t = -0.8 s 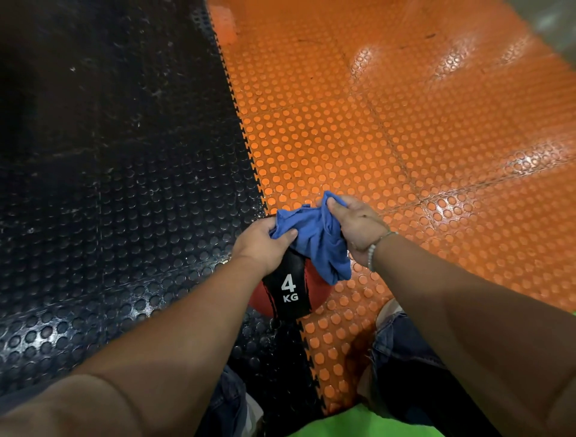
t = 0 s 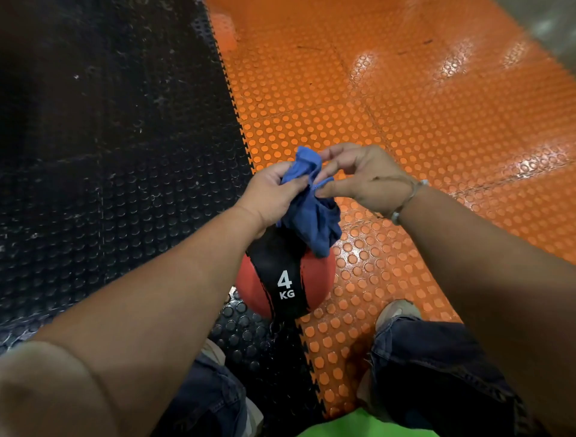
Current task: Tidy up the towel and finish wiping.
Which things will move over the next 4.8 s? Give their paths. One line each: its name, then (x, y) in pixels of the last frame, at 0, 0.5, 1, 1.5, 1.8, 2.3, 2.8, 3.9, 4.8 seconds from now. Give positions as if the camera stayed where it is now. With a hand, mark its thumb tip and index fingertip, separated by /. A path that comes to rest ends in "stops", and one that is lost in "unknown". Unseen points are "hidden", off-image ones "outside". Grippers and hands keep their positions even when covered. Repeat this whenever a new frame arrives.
blue cloth towel: (311, 203) (351, 163) (336, 171) (333, 188) (330, 173) (341, 174) (364, 184) (398, 176) (393, 203)
left hand: (307, 180)/(314, 176) (334, 184)/(325, 186) (270, 147)/(280, 142) (311, 130)/(326, 130) (304, 118)/(319, 121) (262, 104)/(280, 103) (287, 177)/(292, 157) (387, 149)/(408, 130) (365, 212)/(372, 210)
right hand: (312, 193)/(312, 180) (352, 121)/(359, 117) (453, 135)/(449, 134) (354, 193)/(367, 209) (366, 183)/(379, 180) (472, 205)/(421, 187) (474, 176)/(473, 161) (411, 153)/(414, 141) (430, 212)/(427, 210)

